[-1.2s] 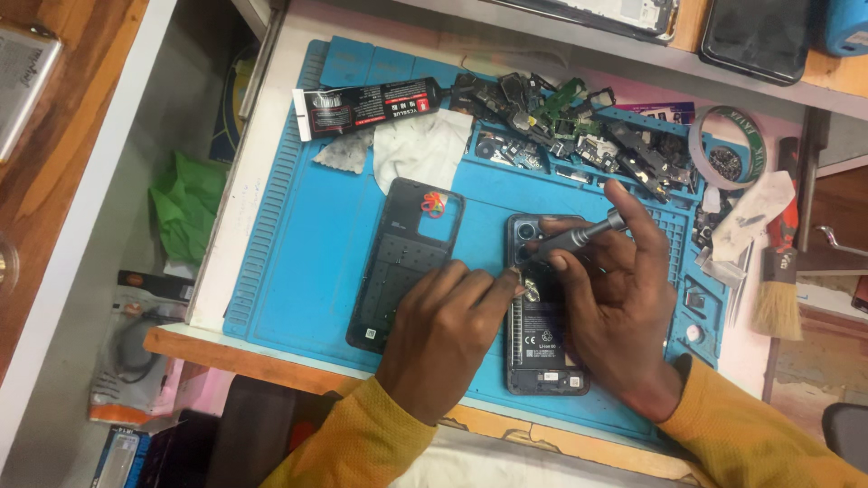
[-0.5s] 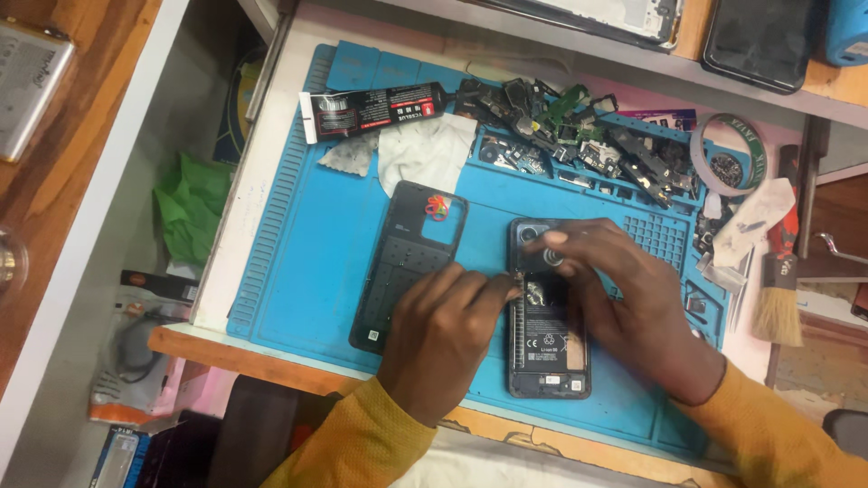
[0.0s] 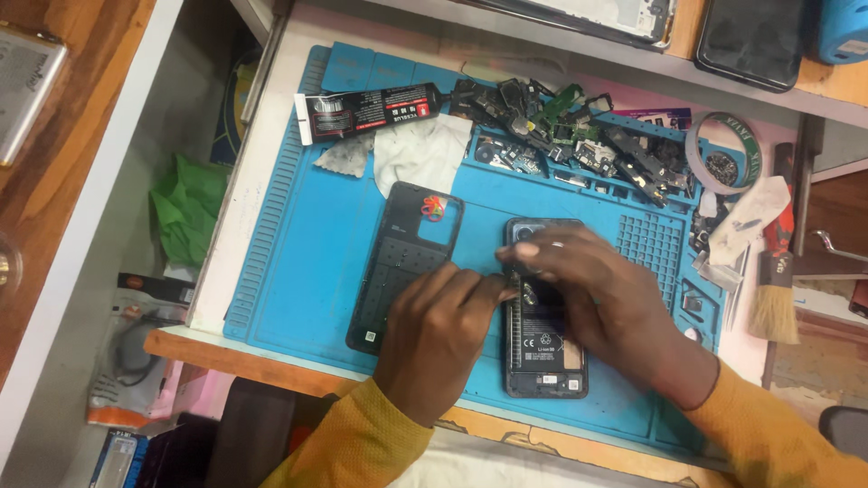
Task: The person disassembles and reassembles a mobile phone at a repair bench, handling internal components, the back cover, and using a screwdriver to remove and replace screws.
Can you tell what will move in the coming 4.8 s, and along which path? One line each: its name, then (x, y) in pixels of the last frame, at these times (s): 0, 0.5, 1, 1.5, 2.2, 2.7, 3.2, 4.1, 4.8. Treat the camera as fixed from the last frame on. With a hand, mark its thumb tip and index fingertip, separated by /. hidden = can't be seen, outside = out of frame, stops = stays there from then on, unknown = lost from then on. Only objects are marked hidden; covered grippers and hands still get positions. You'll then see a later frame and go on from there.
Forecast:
grey precision screwdriver: (532, 263) (535, 264) (537, 258) (564, 241) (588, 212) (561, 172) (558, 179) (528, 210) (536, 202)
left hand: (493, 298)/(497, 285) (498, 298)/(497, 290) (493, 299)/(502, 286) (501, 300)/(501, 286) (500, 303)/(504, 288) (496, 310)/(503, 298) (506, 310)/(497, 301) (505, 309)/(500, 303) (511, 308)/(506, 302)
right hand: (557, 276)/(529, 250) (548, 271)/(519, 245) (537, 270)/(573, 201) (553, 262)/(600, 178) (574, 223)/(625, 148) (549, 185)/(593, 110) (538, 200)/(585, 119) (541, 224)/(525, 178) (560, 211)/(534, 164)

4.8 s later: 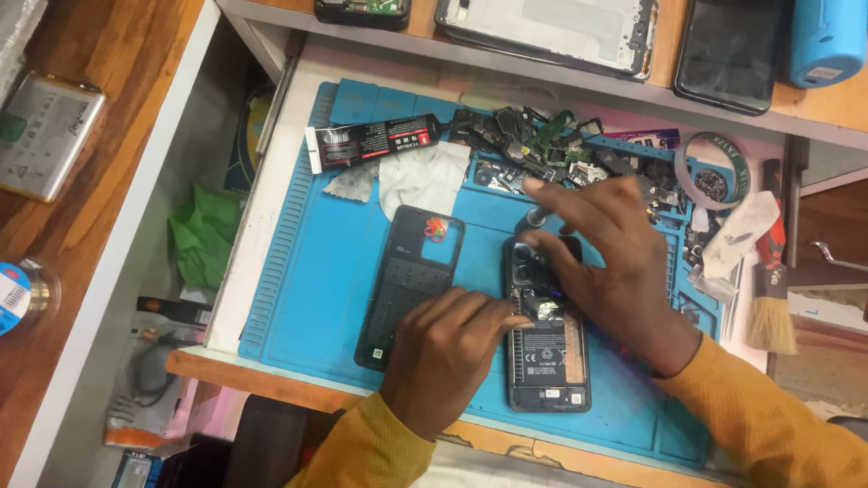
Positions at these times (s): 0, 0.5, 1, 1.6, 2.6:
grey precision screwdriver: (532, 222) (519, 237) (566, 251) (560, 258) (629, 210)
left hand: (512, 322)/(507, 316) (504, 319)/(498, 316) (502, 313)/(503, 303) (500, 310)/(500, 295) (507, 323)/(512, 313)
right hand: (555, 230)/(527, 189) (523, 246)/(524, 203) (563, 265)/(611, 189) (556, 274)/(600, 196) (628, 220)/(677, 162)

